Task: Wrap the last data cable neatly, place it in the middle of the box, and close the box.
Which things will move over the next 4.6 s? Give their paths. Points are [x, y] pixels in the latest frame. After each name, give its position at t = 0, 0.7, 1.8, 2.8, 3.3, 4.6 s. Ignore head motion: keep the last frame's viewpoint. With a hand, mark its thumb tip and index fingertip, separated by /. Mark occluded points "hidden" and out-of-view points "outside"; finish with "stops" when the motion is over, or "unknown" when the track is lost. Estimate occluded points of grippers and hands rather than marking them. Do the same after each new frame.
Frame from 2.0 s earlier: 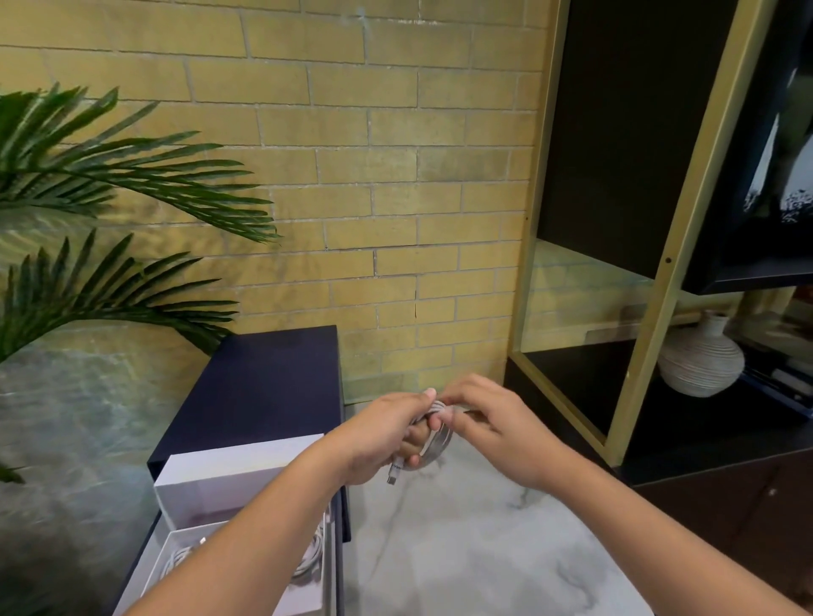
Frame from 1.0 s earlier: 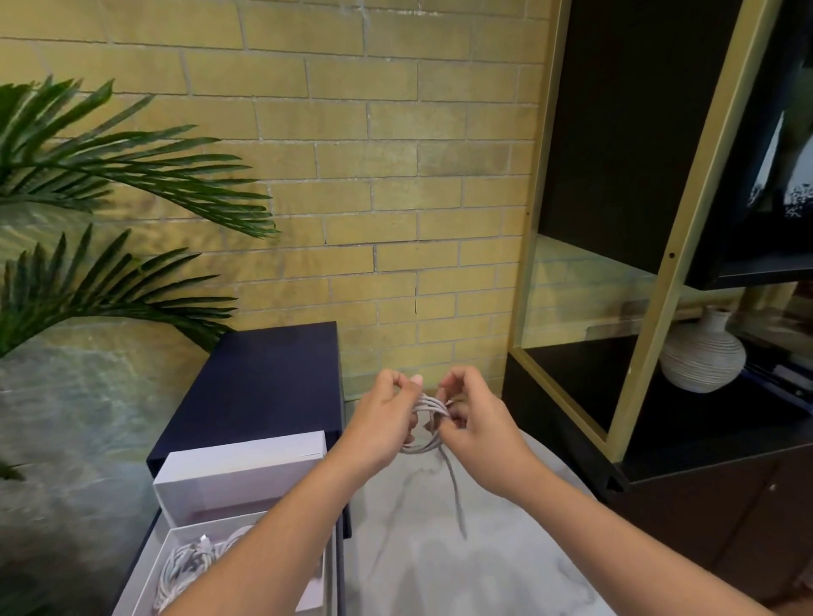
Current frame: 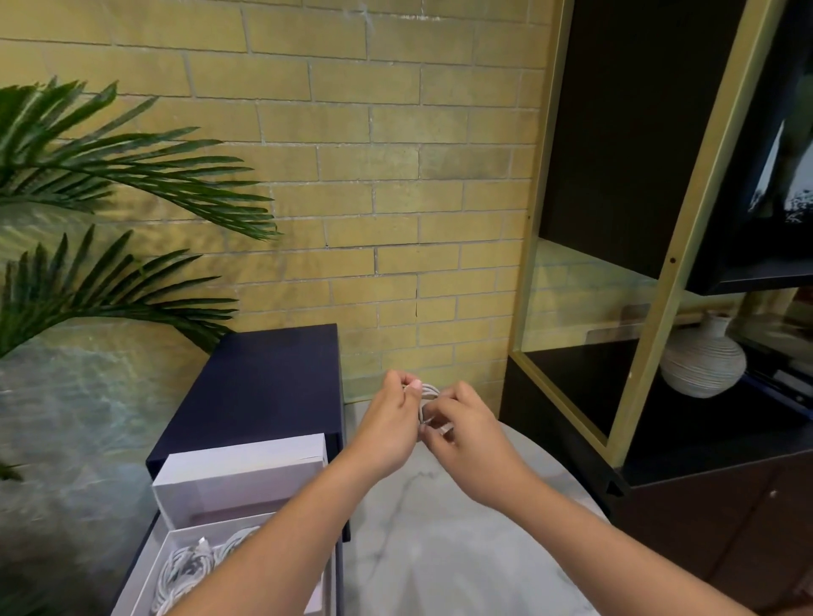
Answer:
coiled white data cable: [428, 406] [413, 415] [416, 449] [414, 437] [413, 445] [417, 433]
left hand: [415, 373]/[420, 383] [411, 392]/[413, 408] [427, 408]/[419, 443] [418, 394]/[417, 427] [421, 402]/[412, 438] [422, 387]/[404, 425]
right hand: [419, 421]/[415, 420] [420, 418]/[416, 435] [443, 396]/[437, 416] [421, 433]/[415, 426] [426, 392]/[424, 404] [428, 423]/[415, 413]

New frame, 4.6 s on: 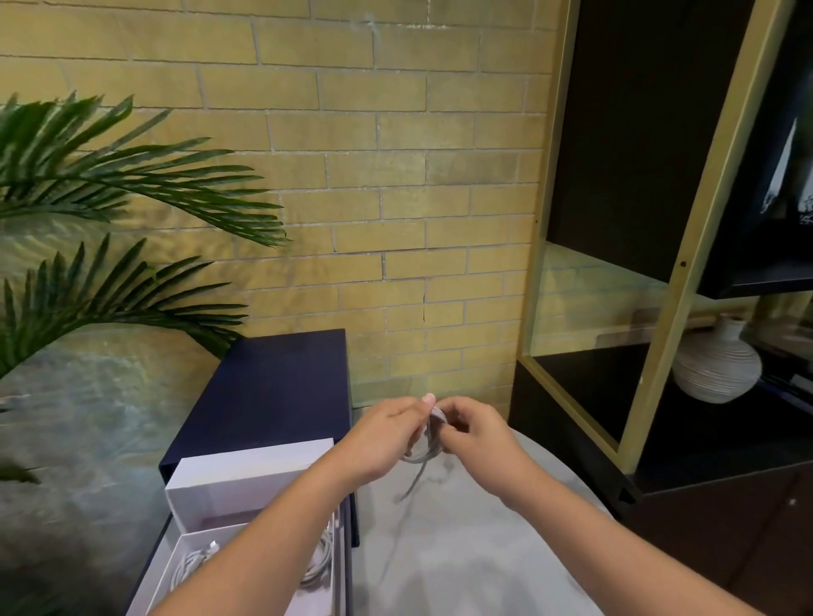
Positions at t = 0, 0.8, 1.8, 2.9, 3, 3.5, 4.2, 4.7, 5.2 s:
coiled white data cable: [426, 438] [422, 427] [417, 426] [433, 409] [434, 412] [434, 419] [425, 401] [419, 408] [412, 428]
left hand: [430, 392]/[413, 431] [418, 396]/[423, 407] [412, 394]/[411, 421] [421, 398]/[426, 386] [420, 404]/[428, 398] [434, 424]/[439, 432] [413, 386]/[431, 409] [411, 406]/[425, 407] [406, 439]/[411, 419]
right hand: [436, 428]/[423, 419] [436, 411]/[437, 396] [457, 397]/[452, 403] [429, 420]/[436, 388] [439, 422]/[446, 388] [447, 409]/[436, 394] [462, 402]/[440, 396] [433, 412]/[438, 392] [426, 423]/[427, 408]

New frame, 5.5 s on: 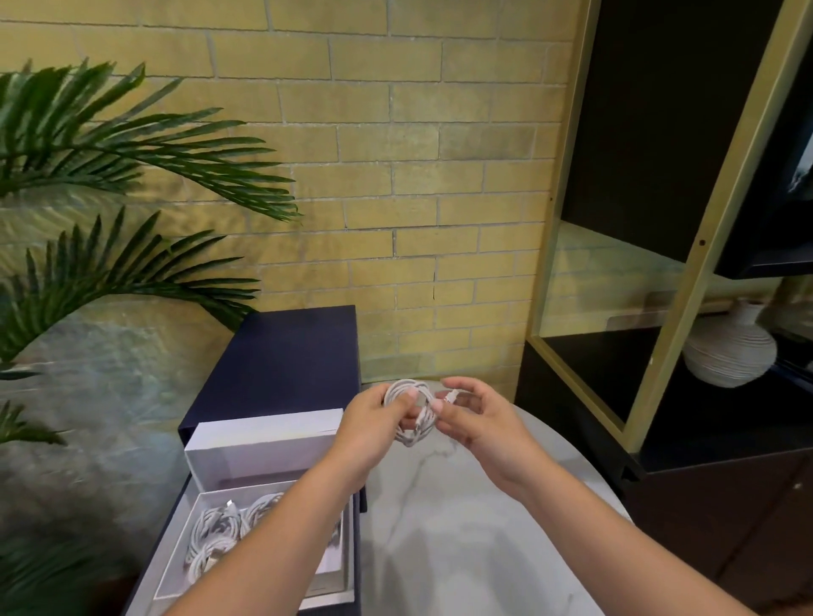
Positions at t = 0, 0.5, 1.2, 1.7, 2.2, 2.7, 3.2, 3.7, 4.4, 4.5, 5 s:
coiled white data cable: [410, 410] [443, 418] [311, 477] [267, 549] [273, 554] [273, 554] [273, 554] hidden hidden hidden hidden
white box lid: [263, 448] [263, 448] [263, 448] [263, 448] [266, 448] [270, 448] [259, 488] [257, 514] [260, 520] [260, 520] [264, 527]
left hand: [413, 388]/[423, 397] [438, 391]/[446, 405] [304, 459]/[306, 472] [212, 484]/[222, 475] [186, 471]/[183, 449] [195, 453]/[187, 428] [170, 481]/[171, 490] [175, 521]/[181, 510] [206, 539]/[206, 500] [208, 544]/[210, 503] [215, 550]/[217, 503]
right hand: [430, 403]/[438, 383] [462, 407]/[459, 389] [327, 476]/[317, 446] [278, 521]/[257, 503] [288, 506]/[279, 489] [311, 444]/[329, 410] [314, 490]/[323, 485] [300, 525]/[313, 530] [292, 540]/[314, 497] [288, 542]/[314, 497] [292, 553]/[316, 511]

